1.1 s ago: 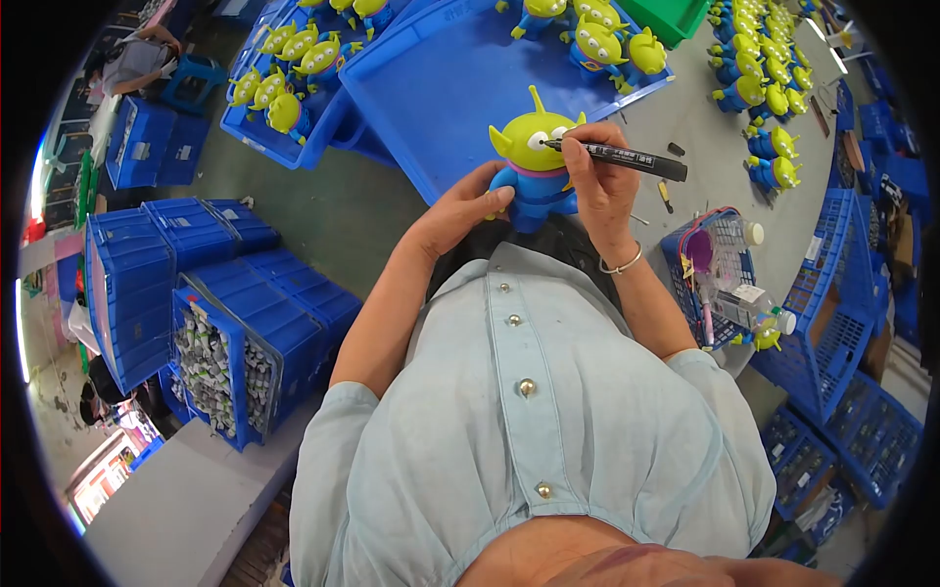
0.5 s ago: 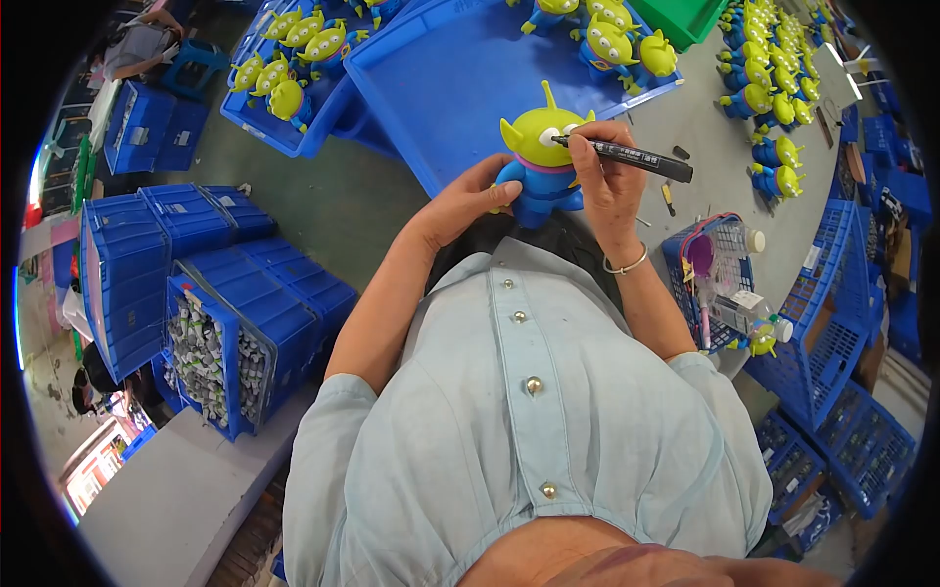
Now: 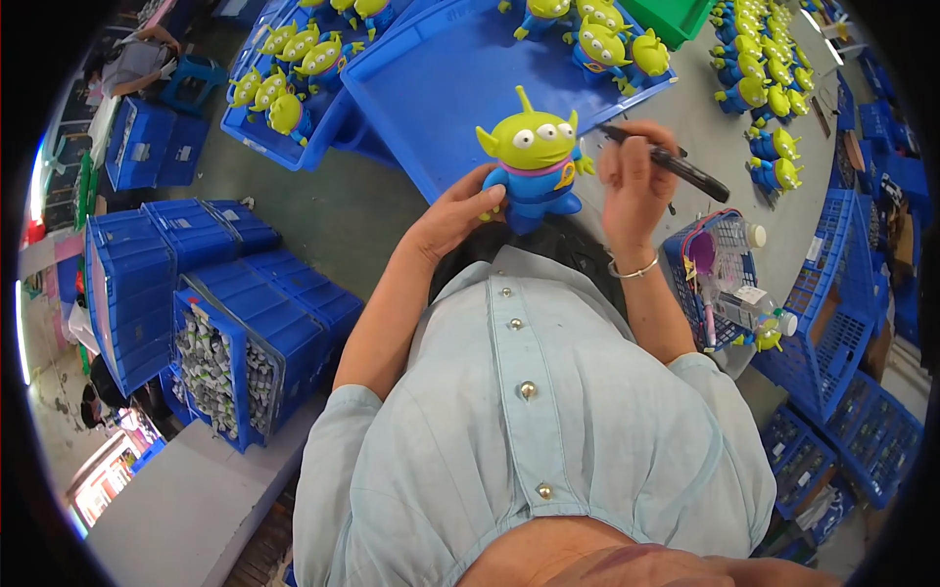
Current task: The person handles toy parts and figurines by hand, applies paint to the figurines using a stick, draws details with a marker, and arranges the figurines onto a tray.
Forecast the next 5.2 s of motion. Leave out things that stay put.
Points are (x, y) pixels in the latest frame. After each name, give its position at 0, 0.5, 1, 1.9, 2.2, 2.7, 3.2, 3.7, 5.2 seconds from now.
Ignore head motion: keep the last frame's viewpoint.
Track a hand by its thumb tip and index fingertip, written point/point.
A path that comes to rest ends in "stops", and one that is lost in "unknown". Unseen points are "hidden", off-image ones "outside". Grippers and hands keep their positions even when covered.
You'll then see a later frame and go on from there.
green and blue alien figurine: (535, 163) (501, 160) (465, 161) (470, 156) (465, 158) (461, 158) (468, 145) (476, 139) (456, 94)
black marker pen: (665, 160) (729, 169) (704, 155) (690, 140) (679, 140) (673, 139) (667, 138) (661, 138) (654, 149)
black marker cap: (681, 151) (681, 151) (681, 151) (681, 151) (681, 151) (668, 139) (663, 132) (658, 125) (646, 127)
left hand: (500, 186)/(512, 168) (457, 188)/(478, 165) (428, 195)/(443, 175) (432, 187)/(446, 170) (430, 189)/(444, 171) (426, 191)/(439, 171) (432, 179)/(443, 158) (438, 169)/(455, 152) (310, 225)/(321, 219)
right hand: (630, 142)/(627, 129) (710, 175)/(728, 143) (690, 154)/(702, 155) (688, 145)/(691, 143) (689, 142)/(685, 138) (671, 130)/(670, 130) (662, 126)/(661, 126) (662, 140)/(669, 136) (460, 136)/(465, 135)

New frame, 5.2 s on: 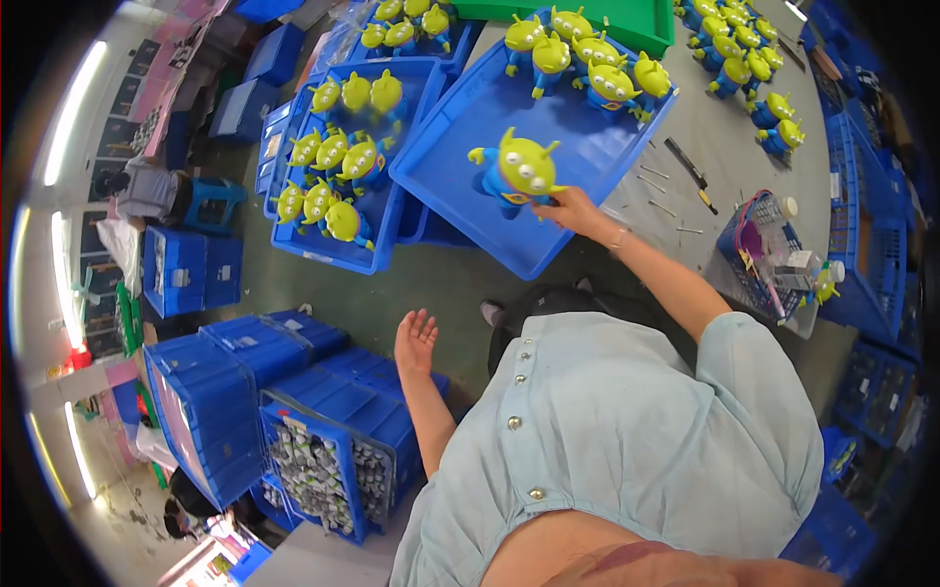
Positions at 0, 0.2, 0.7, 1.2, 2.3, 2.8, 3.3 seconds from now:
green and blue alien figurine: (519, 172) (472, 155) (451, 153) stops
left hand: (406, 322)/(413, 313) (370, 322)/(380, 313) (343, 311)/(352, 304) (371, 257)/(382, 251) (247, 223)/(254, 218) (281, 156)/(290, 157) (286, 149)/(297, 152)
right hand: (535, 209)/(535, 206) (483, 189)/(490, 189) (466, 188)/(477, 181) (514, 157)/(513, 155) (383, 203)/(395, 196) stops

